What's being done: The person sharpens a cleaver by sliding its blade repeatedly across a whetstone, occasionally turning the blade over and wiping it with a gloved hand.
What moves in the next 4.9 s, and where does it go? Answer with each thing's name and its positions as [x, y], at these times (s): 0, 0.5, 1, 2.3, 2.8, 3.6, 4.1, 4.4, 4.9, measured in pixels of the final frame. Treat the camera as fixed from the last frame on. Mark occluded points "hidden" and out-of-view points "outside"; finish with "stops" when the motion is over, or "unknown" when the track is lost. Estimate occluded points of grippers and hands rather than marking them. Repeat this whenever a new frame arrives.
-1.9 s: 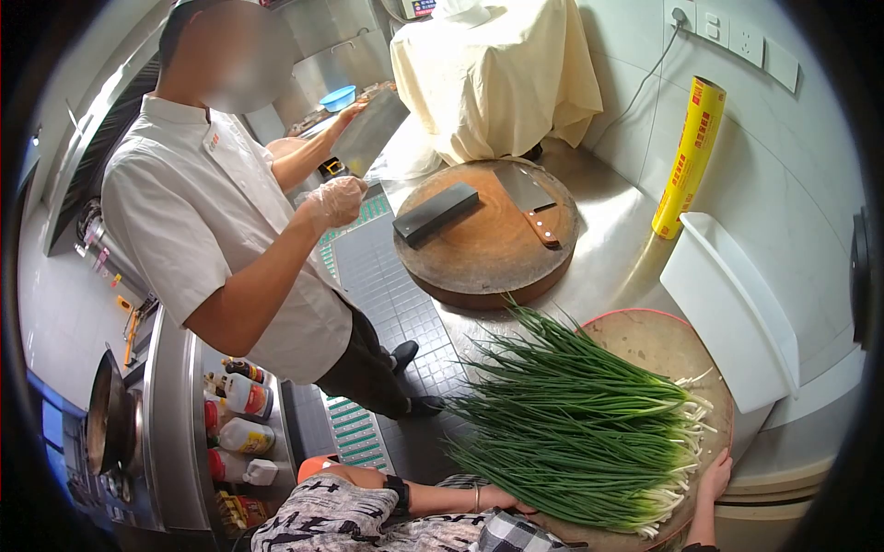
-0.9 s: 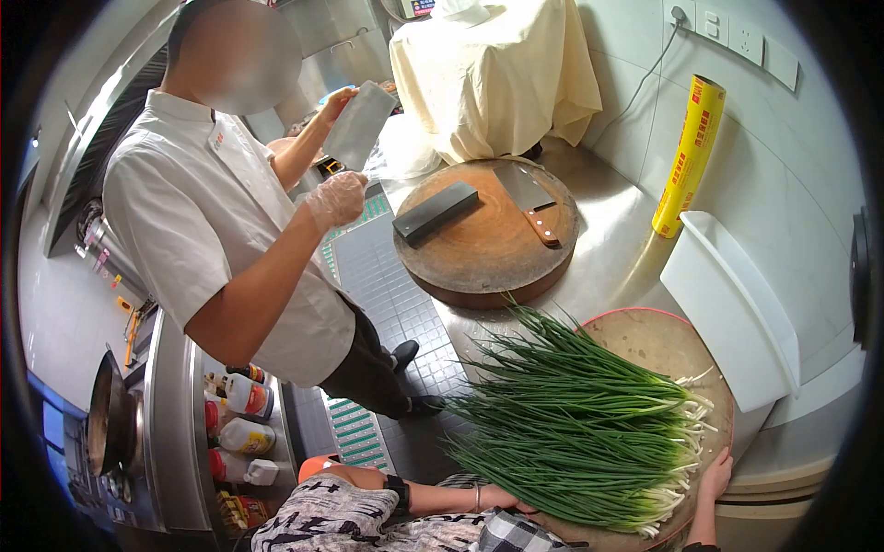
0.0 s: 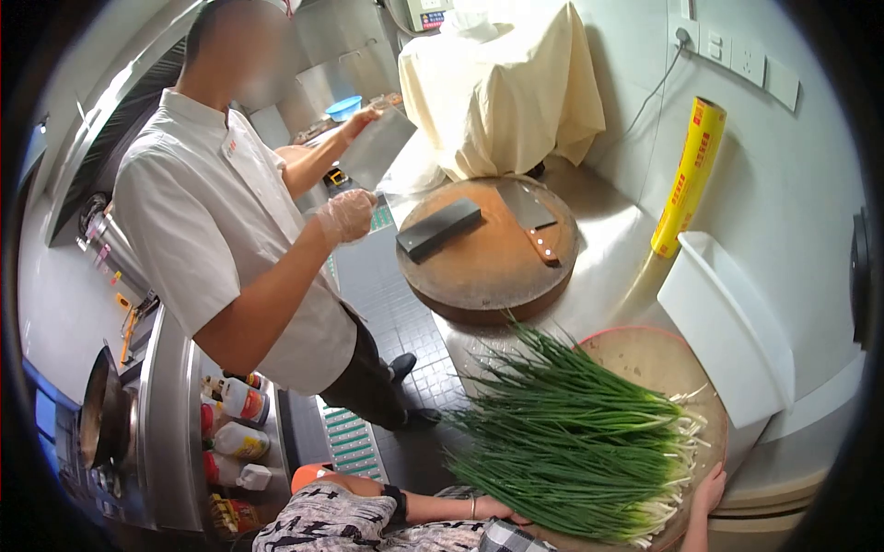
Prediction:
steel cleaver with dark handle: [377, 148] [398, 137] [441, 180] [423, 247] [431, 237] [439, 232] stops

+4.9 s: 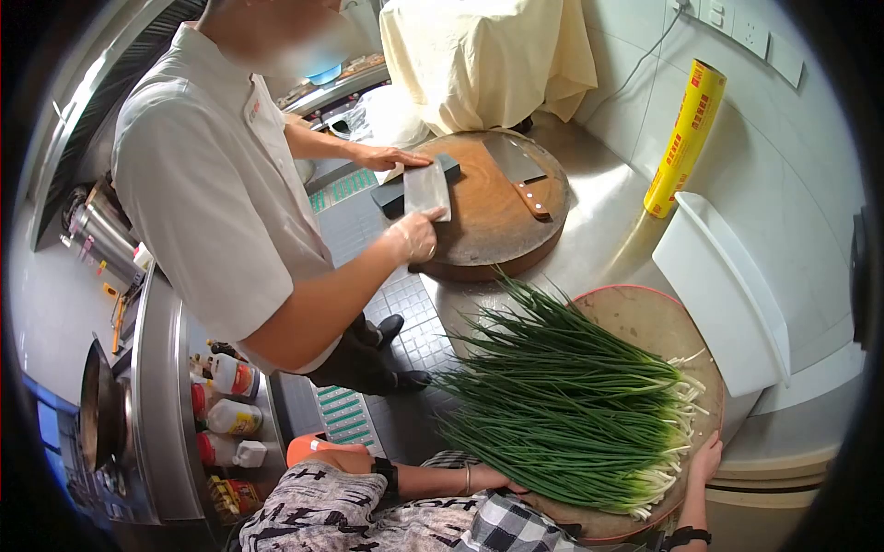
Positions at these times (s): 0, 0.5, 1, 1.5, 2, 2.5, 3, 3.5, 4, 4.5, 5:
steel cleaver with dark handle: [427, 190] [420, 195] [426, 186] [417, 195] [421, 192] [428, 183] [421, 186] [425, 181] [404, 200] [414, 188] [421, 184]

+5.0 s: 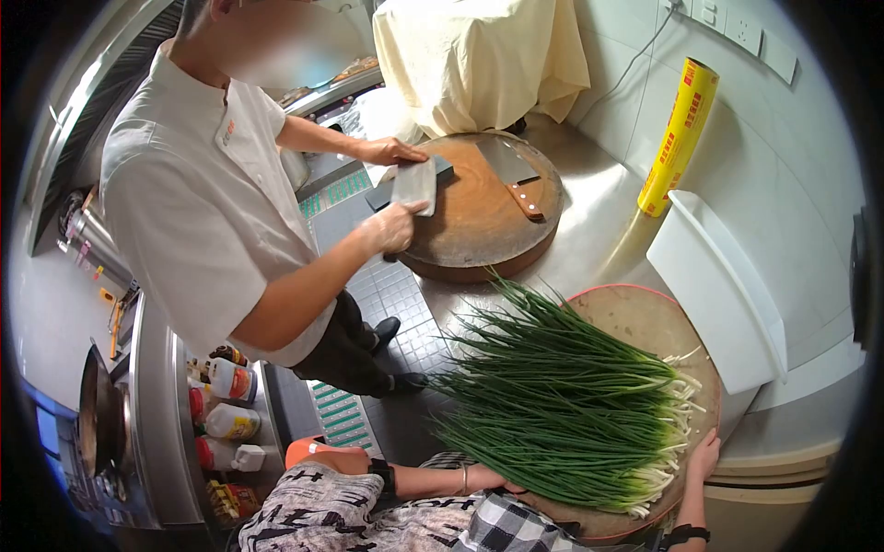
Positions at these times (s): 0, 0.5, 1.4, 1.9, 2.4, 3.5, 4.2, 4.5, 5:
steel cleaver with dark handle: [414, 186] [411, 188] [411, 202] [419, 179] [403, 165] [396, 170] [409, 176] [407, 198] [416, 193]

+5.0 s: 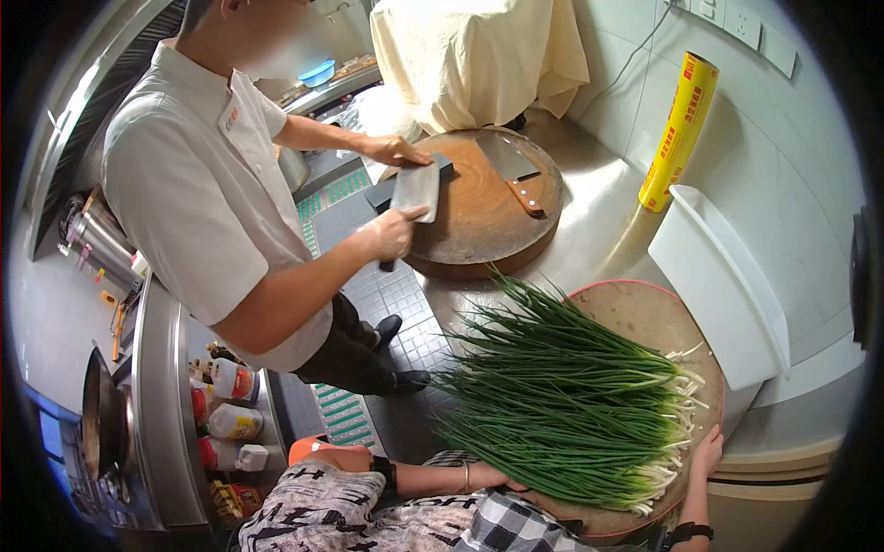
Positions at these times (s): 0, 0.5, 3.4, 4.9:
steel cleaver with dark handle: [416, 190] [398, 200] [405, 196] [437, 175]

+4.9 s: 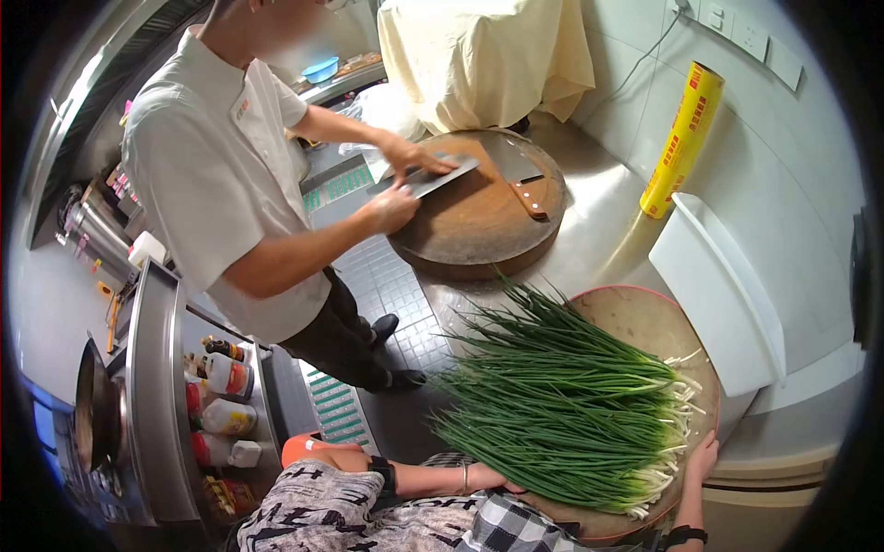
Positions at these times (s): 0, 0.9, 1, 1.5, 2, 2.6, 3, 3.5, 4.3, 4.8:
steel cleaver with dark handle: [441, 175] [406, 193] [424, 182] [444, 174] [409, 191] [437, 177] [445, 173] [439, 175] [411, 188] [400, 192]

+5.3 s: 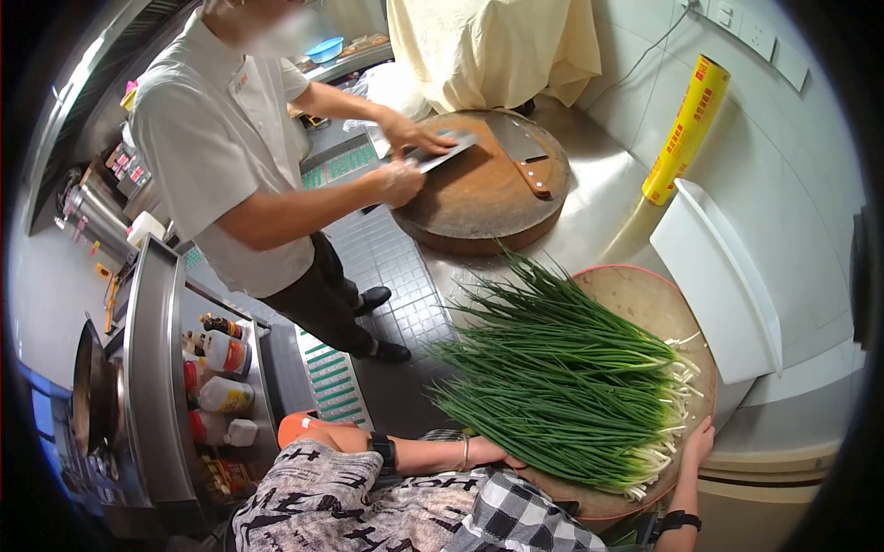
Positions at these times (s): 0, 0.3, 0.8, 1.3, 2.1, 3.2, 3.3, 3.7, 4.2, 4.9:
steel cleaver with dark handle: [442, 152] [399, 168] [439, 153] [454, 146] [453, 146] [443, 153] [478, 131] [408, 108] [415, 140] [414, 143]

